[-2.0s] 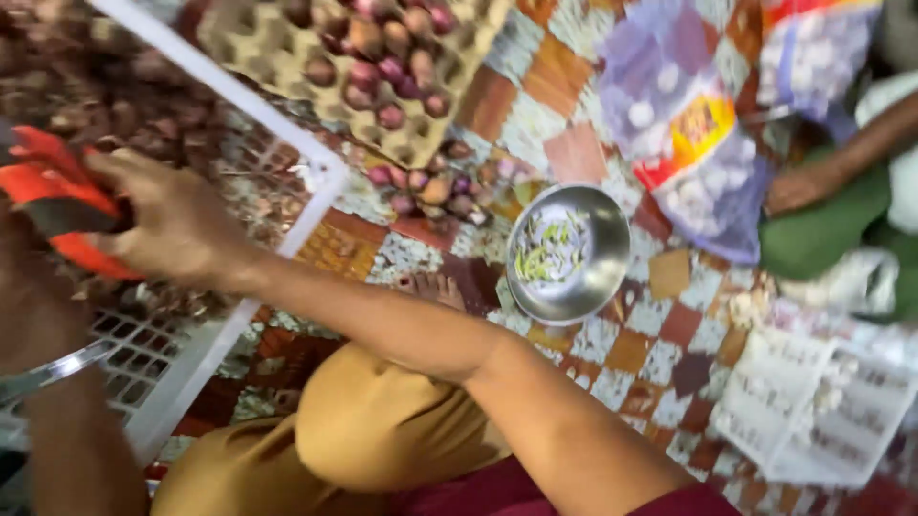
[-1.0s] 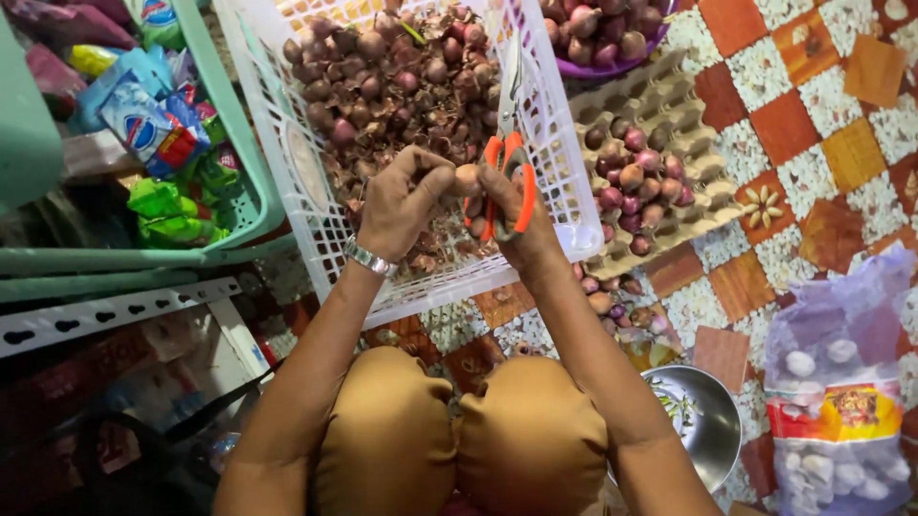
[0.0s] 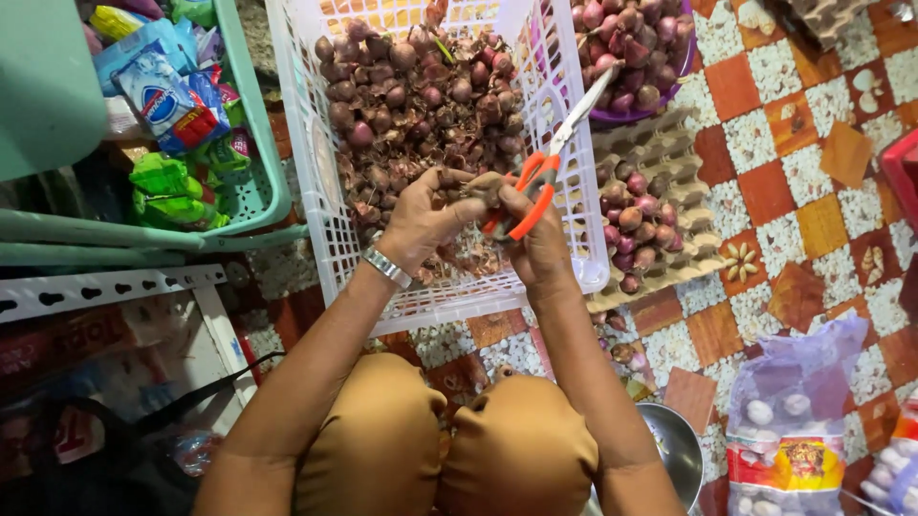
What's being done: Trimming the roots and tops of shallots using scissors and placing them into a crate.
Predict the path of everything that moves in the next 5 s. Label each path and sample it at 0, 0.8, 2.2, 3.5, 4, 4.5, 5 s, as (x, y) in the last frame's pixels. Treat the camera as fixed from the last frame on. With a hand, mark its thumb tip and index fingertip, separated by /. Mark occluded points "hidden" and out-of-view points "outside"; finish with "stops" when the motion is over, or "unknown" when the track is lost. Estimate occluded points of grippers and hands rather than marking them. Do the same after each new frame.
orange-handled scissors: (546, 161) (466, 199) (454, 233) stops
pale pink shallot: (488, 186) (427, 151) (458, 171) (452, 161) (468, 168) (452, 187) (473, 168)
left hand: (476, 200)/(468, 181) (424, 159)/(420, 153) (467, 186)/(455, 161) (456, 187)/(436, 153) (451, 188)/(457, 154) (436, 170)/(437, 166) (433, 172)/(448, 157)
right hand: (511, 192)/(503, 183) (475, 207)/(488, 204) (474, 167)/(473, 171) (488, 176)/(479, 158) (453, 186)/(473, 153) (444, 200)/(459, 168) (502, 162)/(492, 150)

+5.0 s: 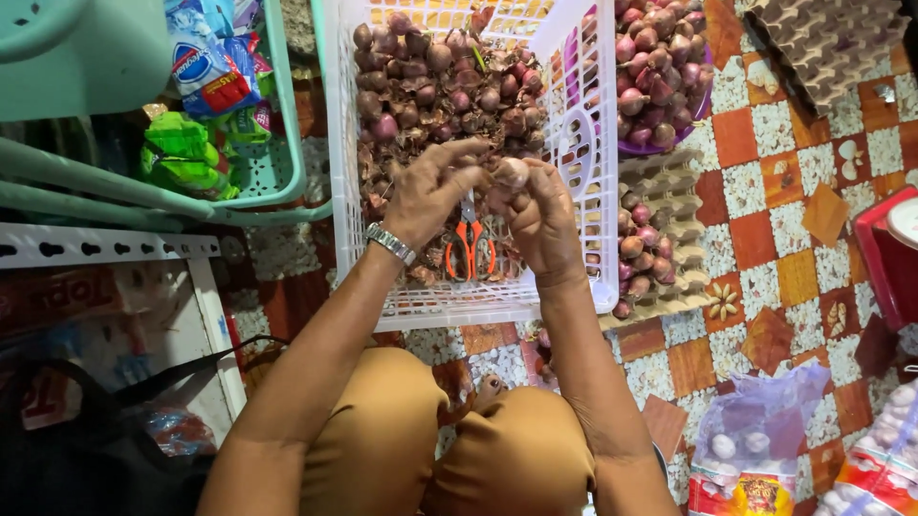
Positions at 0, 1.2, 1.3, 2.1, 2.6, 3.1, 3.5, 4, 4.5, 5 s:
pale pink shallot: (509, 173) (496, 177) (494, 179) (497, 182) (506, 179) (500, 204) (515, 212) (687, 255) hidden hidden
small red shallot: hidden hidden hidden hidden hidden hidden hidden hidden (462, 211) (472, 183)
left hand: (467, 172)/(484, 160) (479, 176)/(484, 172) (473, 173)/(478, 172) (477, 172)/(474, 171) (464, 168)/(462, 162) (445, 138)/(442, 138) (449, 176)/(472, 165) (454, 217)/(474, 181) (461, 167)/(469, 178) (456, 173)/(467, 172)
right hand: (540, 171)/(529, 159) (522, 178)/(510, 164) (506, 188)/(505, 164) (500, 200)/(508, 166) (526, 181)/(520, 158) (509, 202)/(507, 164) (529, 203)/(518, 171) (696, 285)/(681, 254) (647, 264)/(673, 253) (490, 206)/(503, 161)

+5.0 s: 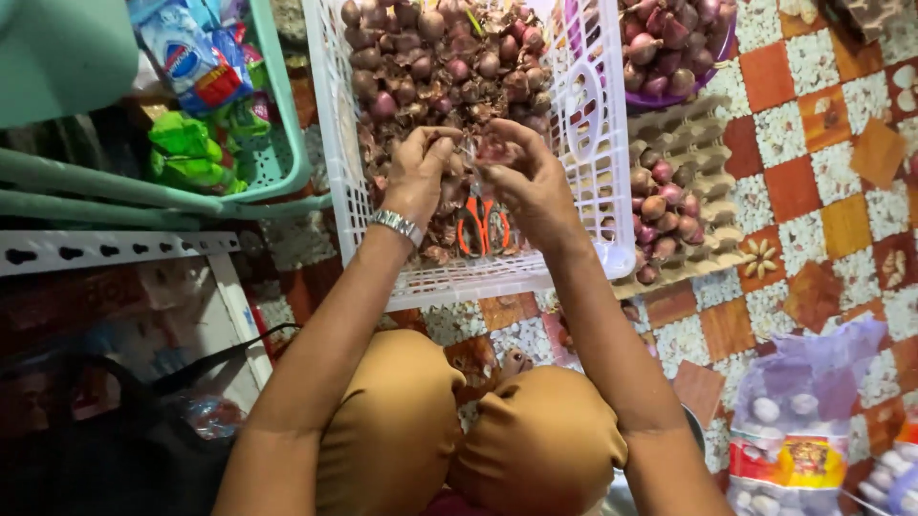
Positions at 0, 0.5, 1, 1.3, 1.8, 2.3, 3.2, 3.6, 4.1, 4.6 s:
small red shallot: (465, 151) (472, 158) (646, 196) (671, 250) hidden hidden hidden hidden hidden hidden
small red shallot: hidden hidden hidden hidden hidden (478, 147) (496, 139) (491, 147) (495, 148) (719, 205)
left hand: (448, 142)/(460, 140) (460, 145)/(466, 134) (466, 201)/(467, 204) (443, 187)/(442, 181) (415, 179)/(411, 178) (476, 172)/(474, 168) (496, 152)/(491, 124) (489, 140)/(483, 146) (491, 142)/(479, 138) (455, 132)/(460, 124)
right hand: (484, 174)/(495, 123) (479, 185)/(496, 135) (689, 148)/(677, 145) (667, 246)/(680, 235) (673, 223)/(692, 215) (508, 151)/(503, 107) (513, 141)/(517, 130) (487, 160)/(504, 130) (522, 137)/(513, 124) (742, 192)/(757, 189)

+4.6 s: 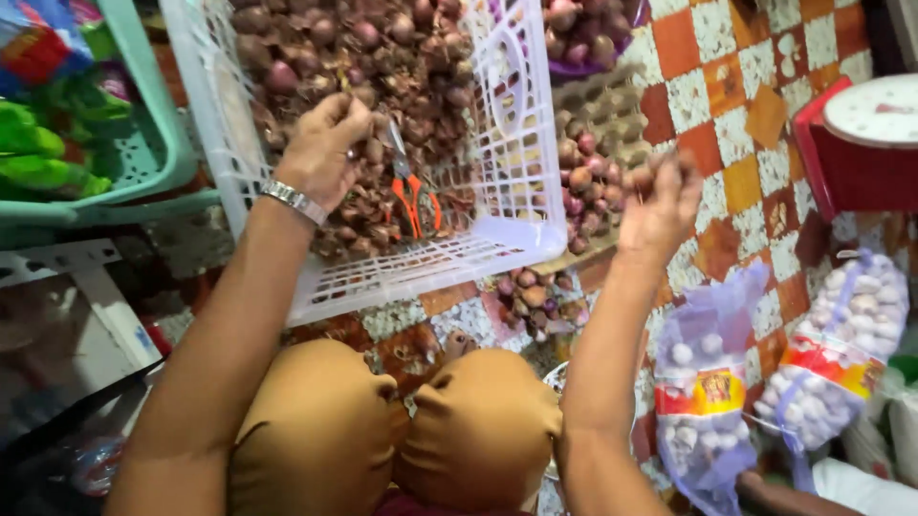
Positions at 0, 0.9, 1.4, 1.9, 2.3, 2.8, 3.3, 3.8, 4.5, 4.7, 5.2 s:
orange-handled scissors: (407, 183) (408, 179) (376, 149) (392, 161) (430, 169) (423, 175) (427, 186) (426, 194) (432, 180) stops
small brownish shallot: hidden hidden hidden hidden hidden hidden hidden (342, 102) (369, 121) (387, 125) (431, 132)
left hand: (368, 111)/(374, 100) (349, 73)/(344, 71) (245, 33)/(320, 51) (315, 27)/(326, 31) (293, 43)/(311, 50) (285, 16)/(340, 36) (312, 35)/(375, 68) (368, 77)/(368, 106) (357, 64)/(383, 74) (412, 108)/(415, 109) (417, 123)/(417, 107)
right hand: (661, 164)/(675, 160) (414, 200)/(422, 181) (404, 140)/(396, 128) (375, 216)/(377, 174) (419, 201)/(427, 162) (431, 219)/(429, 174) (421, 226)/(425, 178) (414, 226)/(422, 189) (393, 130)/(383, 124) (407, 141)/(404, 124) (622, 383)/(626, 388)

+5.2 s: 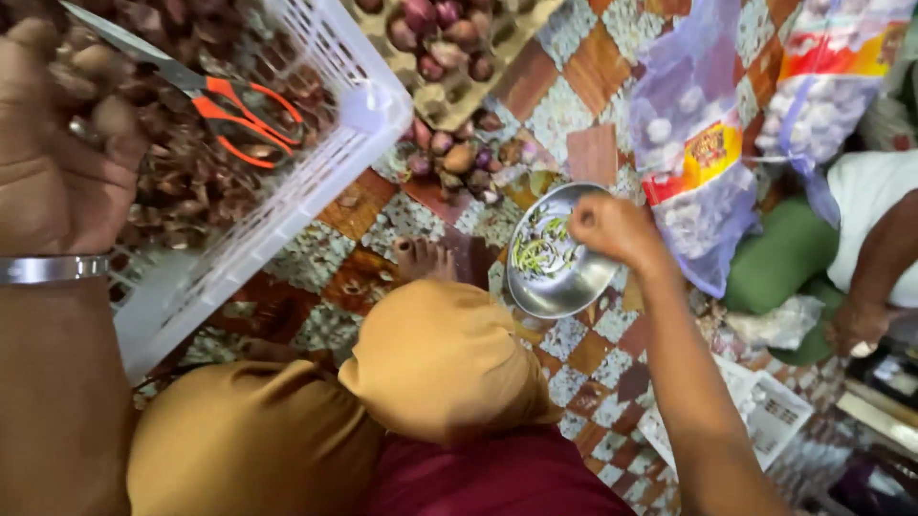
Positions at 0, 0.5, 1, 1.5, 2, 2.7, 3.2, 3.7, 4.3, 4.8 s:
orange-handled scissors: (208, 93) (208, 93) (208, 93) (208, 93) (208, 93) (208, 93) (208, 93) (208, 93) (208, 93) (65, 1)
small brownish shallot: (92, 64) (70, 50) (247, 82) (404, 111) (451, 120) (498, 48) hidden hidden hidden hidden
left hand: (44, 66)/(33, 36) outside/(41, 21) (216, 38)/(237, 51) (122, 30)/(130, 6) (90, 66)/(99, 73) (120, 113)/(122, 82) (116, 115)/(114, 105) outside (232, 307)/(271, 286) (208, 152)/(204, 157)
right hand: (573, 228)/(580, 230) (476, 302)/(479, 309) (247, 84)/(216, 20) (402, 125)/(401, 80) (470, 98)/(464, 105) (487, 55)/(503, 25) (513, 63)/(508, 40) (290, 171)/(264, 189) (184, 94)/(213, 69) (49, 23)/(84, 11)

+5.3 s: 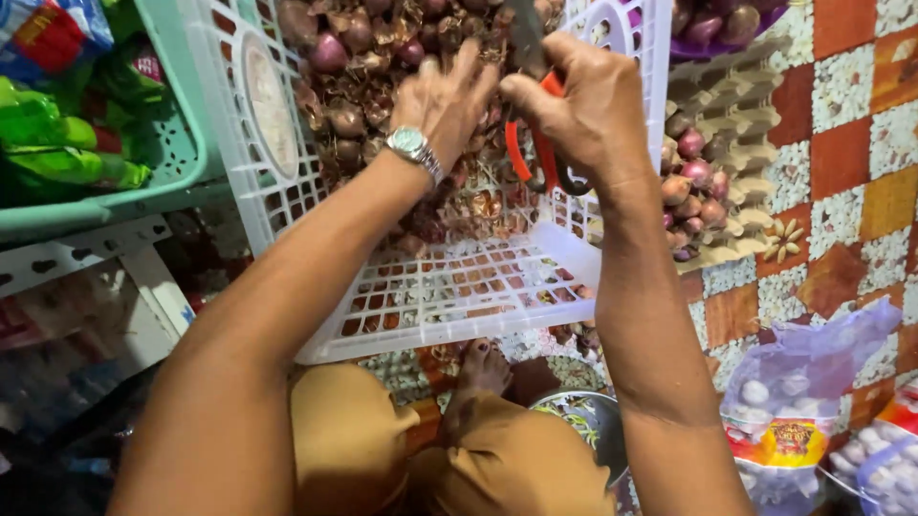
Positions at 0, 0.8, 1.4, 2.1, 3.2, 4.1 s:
orange-handled scissors: (538, 93) (545, 81) (557, 86) (549, 86) (554, 83) (469, 167)
left hand: (464, 96)/(474, 85) (441, 182)/(443, 161) (443, 246)/(433, 234) (420, 210)/(410, 201) (448, 186)/(438, 186) (472, 116)/(472, 91)
right hand: (515, 78)/(531, 79) (518, 73)/(522, 44) (517, 78)/(527, 58) (519, 79)/(542, 75) (525, 82)/(543, 83) (491, 141)/(486, 110)

